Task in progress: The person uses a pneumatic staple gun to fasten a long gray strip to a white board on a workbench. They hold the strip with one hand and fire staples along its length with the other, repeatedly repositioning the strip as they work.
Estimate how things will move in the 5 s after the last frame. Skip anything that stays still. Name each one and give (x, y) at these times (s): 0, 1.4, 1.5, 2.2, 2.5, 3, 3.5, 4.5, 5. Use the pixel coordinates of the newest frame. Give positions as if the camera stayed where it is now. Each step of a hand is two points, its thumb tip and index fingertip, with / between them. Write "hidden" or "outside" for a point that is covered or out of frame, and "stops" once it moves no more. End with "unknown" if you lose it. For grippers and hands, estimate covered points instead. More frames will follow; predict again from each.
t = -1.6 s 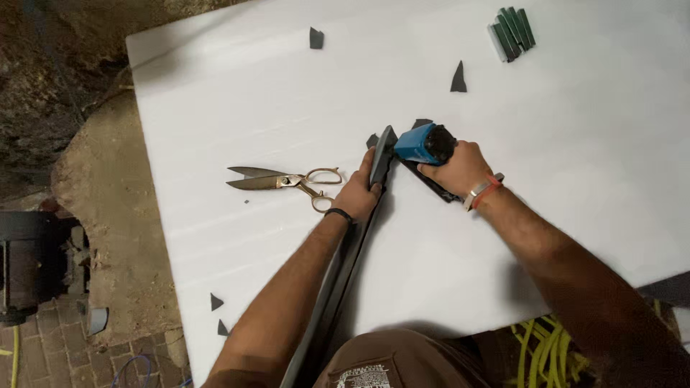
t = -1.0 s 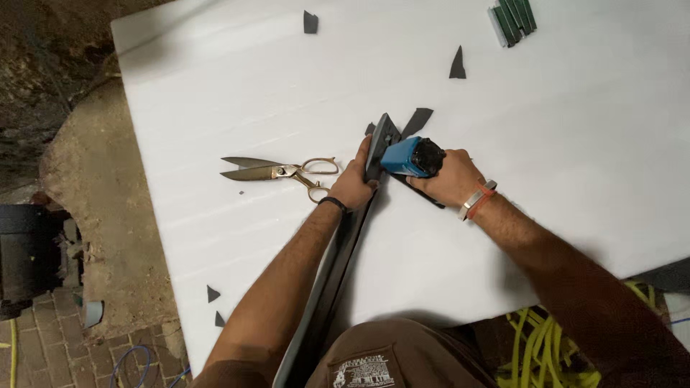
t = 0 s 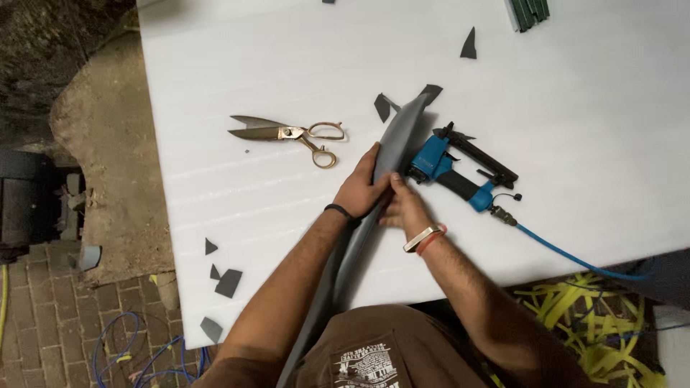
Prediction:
blue pneumatic staple gun: (457, 168) (457, 168) (457, 168) (433, 163) (409, 154) (401, 171) (388, 200) (456, 183) (456, 183)
long gray upholstered strip: (351, 246) (339, 231) (338, 234) (331, 233) (334, 231) (333, 235) (329, 241) (342, 208) (353, 166)
left hand: (389, 174)/(372, 143) (362, 188)/(352, 159) (356, 195)/(346, 163) (359, 189)/(354, 144) (359, 189)/(355, 145) (360, 192)/(355, 146) (358, 204)/(355, 146) (346, 221)/(331, 186) (358, 186)/(343, 145)
right hand: (396, 177)/(386, 180) (379, 167)/(369, 175) (375, 162)/(365, 170) (423, 181)/(440, 159) (401, 172)/(416, 162) (398, 187)/(410, 178) (384, 215)/(405, 214) (367, 185)/(367, 181) (371, 138)/(372, 139)

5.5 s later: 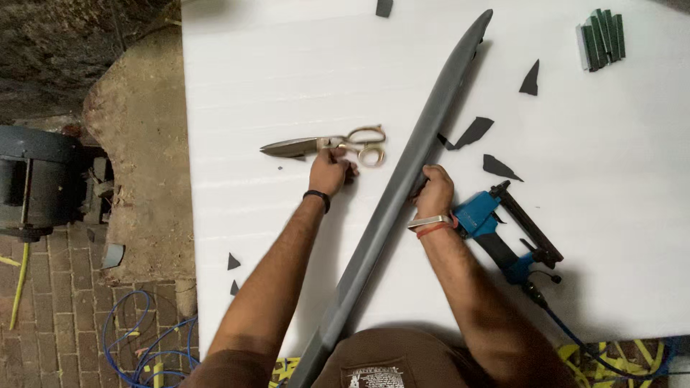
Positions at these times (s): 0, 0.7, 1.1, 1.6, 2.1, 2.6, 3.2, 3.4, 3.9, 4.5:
blue pneumatic staple gun: (500, 230) (500, 230) (500, 230) (499, 197) (459, 161) (439, 190) (482, 196) stops
long gray upholstered strip: (394, 199) (411, 198) (398, 188) (387, 203) (386, 204) (379, 209) (370, 184) (378, 186) (387, 190) (395, 173)
brass-handled scissors: (328, 143) (328, 112) stops
left hand: (346, 161)/(343, 149) (422, 195)/(409, 155) (402, 193)/(399, 143) (402, 186)/(402, 136) (399, 190)/(400, 138) (398, 202)/(399, 135) (399, 143)/(388, 95) (377, 188)/(367, 159) (369, 223)/(364, 191) (412, 174)/(404, 128)
right hand: (430, 167)/(423, 168) (436, 169)/(419, 170) (417, 181)/(418, 181) (474, 210)/(501, 195) (444, 177)/(462, 179) (427, 210)/(448, 211) (406, 209)/(404, 201) (394, 185)/(379, 197) (412, 177)/(397, 176) (404, 182)/(392, 176)

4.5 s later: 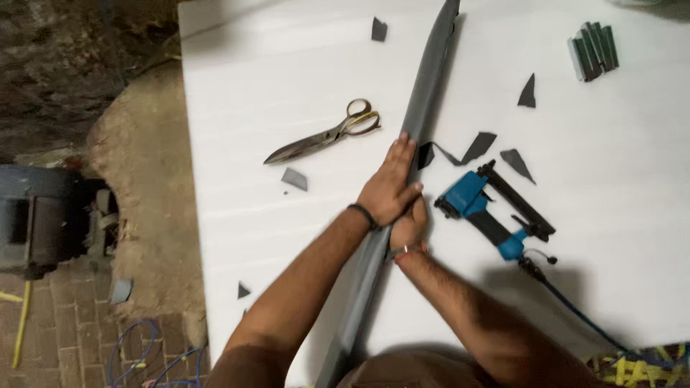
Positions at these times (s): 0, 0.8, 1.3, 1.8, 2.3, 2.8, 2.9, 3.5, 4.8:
blue pneumatic staple gun: (488, 209) (470, 185) (433, 172) (418, 206) (463, 210) (472, 224) (472, 224) (472, 224) (435, 169)
long gray upholstered strip: (399, 189) (384, 187) (383, 192) (378, 195) (380, 185) (380, 199) (382, 202) (409, 175) (388, 175)
left hand: (417, 189)/(406, 144) (384, 203)/(377, 155) (384, 206)/(376, 154) (383, 219)/(374, 153) (378, 201)/(370, 155) (365, 255)/(352, 223) (366, 261)/(356, 224) (420, 193)/(404, 150) (380, 213)/(372, 163)
right hand: (409, 196)/(396, 191) (465, 204)/(484, 178) (422, 190)/(435, 183) (413, 226)/(432, 217) (442, 231)/(452, 211) (394, 196)/(385, 199) (400, 185)/(389, 189) (412, 195)/(401, 190) (422, 183)/(434, 173)

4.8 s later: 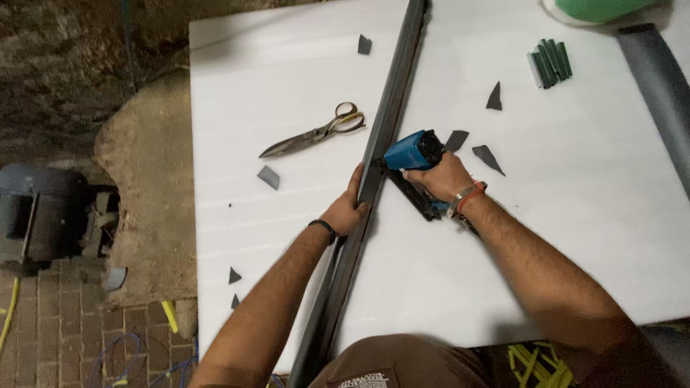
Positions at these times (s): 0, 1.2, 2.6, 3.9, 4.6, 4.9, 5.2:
blue pneumatic staple gun: (413, 161) (444, 216) (444, 216) (423, 200) (396, 224) (392, 230) (418, 223)
long gray upholstered strip: (373, 172) (376, 186) (389, 193) (378, 181) stops
left hand: (366, 207)/(359, 162) (369, 215)/(357, 187) (384, 242)/(367, 207) (366, 230)/(360, 184) (369, 237)/(359, 183) (370, 251)/(357, 182) (372, 247)/(357, 182)
right hand: (403, 177)/(414, 170) (374, 227)/(371, 229) (404, 213)/(394, 211) (416, 215)/(431, 208) (395, 242)/(408, 234) (390, 249)/(406, 244) (417, 237)/(427, 221)

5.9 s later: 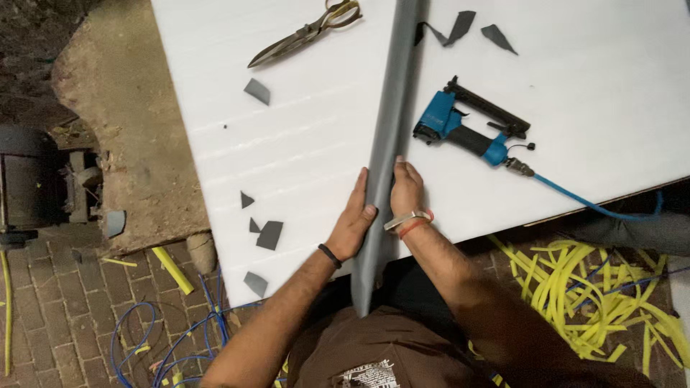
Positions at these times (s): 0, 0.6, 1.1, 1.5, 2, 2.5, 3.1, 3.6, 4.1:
blue pneumatic staple gun: (467, 124) (467, 124) (458, 108) (429, 110) (401, 136) (395, 181) (453, 172) stops
long gray upholstered strip: (390, 119) (392, 95) (375, 90) (373, 88) (371, 96) (372, 109) (379, 130) (391, 141) (378, 79)
left hand: (369, 203)/(361, 168) (397, 160)/(380, 121) (365, 179)/(350, 133) (361, 173)/(348, 127) (361, 176)/(347, 125) (363, 192)/(348, 127) (381, 185)/(359, 148) (393, 253)/(368, 210) (369, 235)/(351, 187)
right hand: (401, 157)/(386, 162) (396, 161)/(388, 170) (419, 140)/(433, 118) (426, 134)/(437, 108) (401, 153)/(414, 141) (401, 194)/(413, 184) (385, 210)/(379, 220) (401, 210)/(390, 222) (374, 193)/(372, 204)

